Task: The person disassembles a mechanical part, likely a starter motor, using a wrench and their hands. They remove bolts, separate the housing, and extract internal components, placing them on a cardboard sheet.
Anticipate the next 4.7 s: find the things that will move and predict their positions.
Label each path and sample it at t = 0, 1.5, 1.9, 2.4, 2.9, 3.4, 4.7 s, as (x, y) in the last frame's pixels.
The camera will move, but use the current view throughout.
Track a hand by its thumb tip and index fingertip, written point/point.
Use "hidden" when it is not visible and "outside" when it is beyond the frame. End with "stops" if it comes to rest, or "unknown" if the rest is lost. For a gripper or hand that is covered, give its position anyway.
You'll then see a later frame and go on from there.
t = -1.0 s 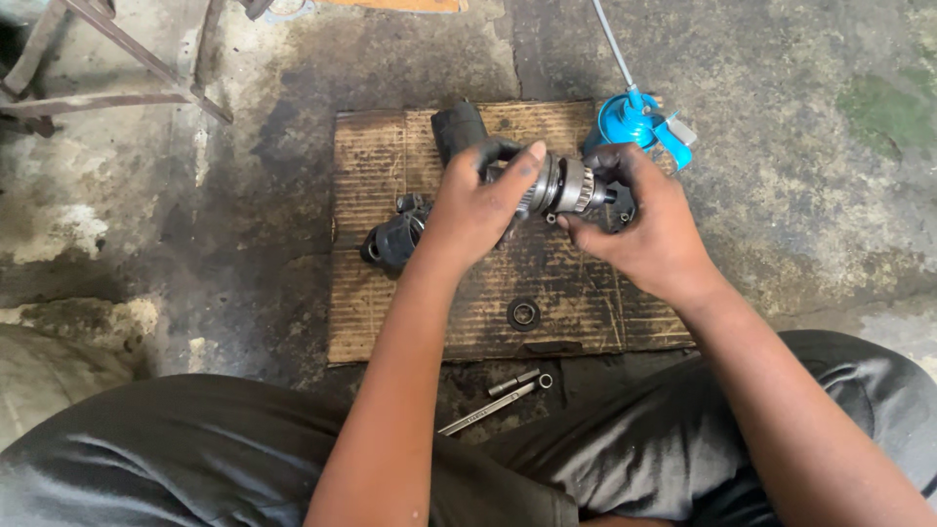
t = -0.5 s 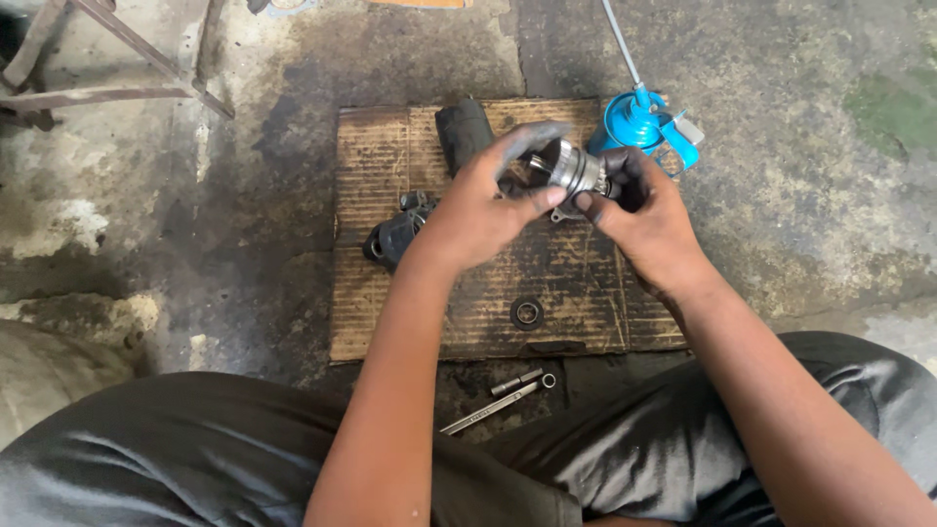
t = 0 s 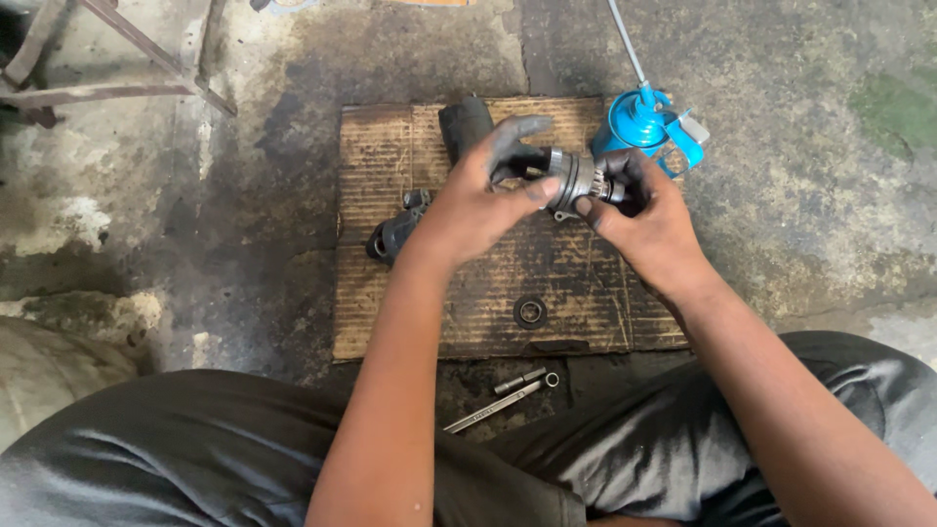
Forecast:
metal starter drive gear assembly: (574, 180) (571, 205) (579, 208) (560, 200) (567, 195) (572, 192) (606, 193)
left hand: (564, 174)/(540, 116) (571, 209)/(548, 186) (555, 193)/(533, 161) (538, 144)/(518, 217) (568, 185)/(550, 161) (560, 199)/(562, 150) (555, 204)/(570, 137)
right hand: (581, 207)/(593, 177) (559, 249)/(576, 186) (567, 246)/(576, 183) (572, 235)/(584, 166) (572, 231)/(588, 165) (569, 229)/(595, 172) (623, 195)/(600, 199)

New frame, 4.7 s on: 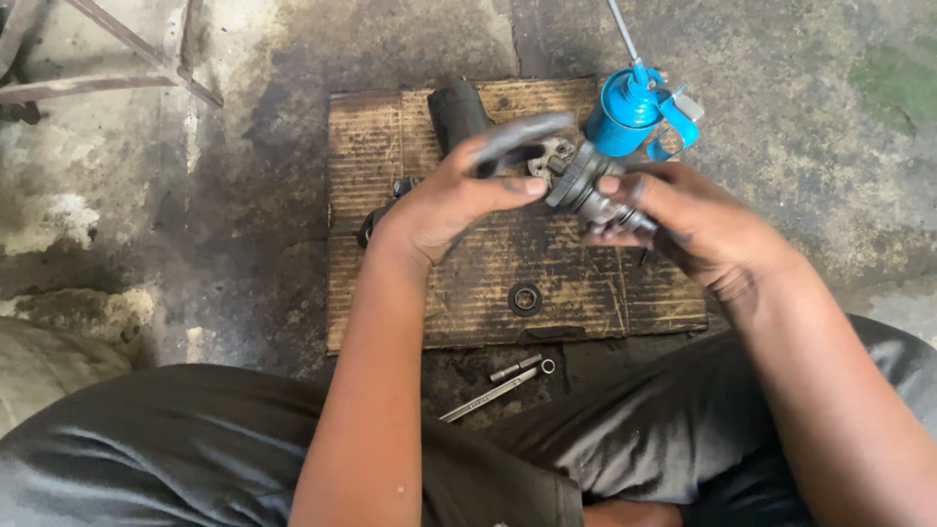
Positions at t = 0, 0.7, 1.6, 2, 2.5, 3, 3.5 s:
metal starter drive gear assembly: (590, 187) (742, 173) (724, 182) (724, 182) (724, 182) (724, 182) hidden
light grey cloth rag: hidden hidden hidden hidden (567, 368) (594, 237) (744, 180)
left hand: (544, 197)/(560, 126) (483, 124)/(499, 106) (413, 98)/(524, 103) (410, 88)/(520, 94) (535, 155)/(571, 196) (601, 138)/(578, 169) (863, 297)/(727, 255)
right hand: (616, 186)/(593, 189) (735, 174)/(752, 210) (732, 153)/(761, 161) (530, 509)/(499, 446) (688, 222)/(655, 206) (835, 130)/(812, 131) (680, 211)/(659, 178)

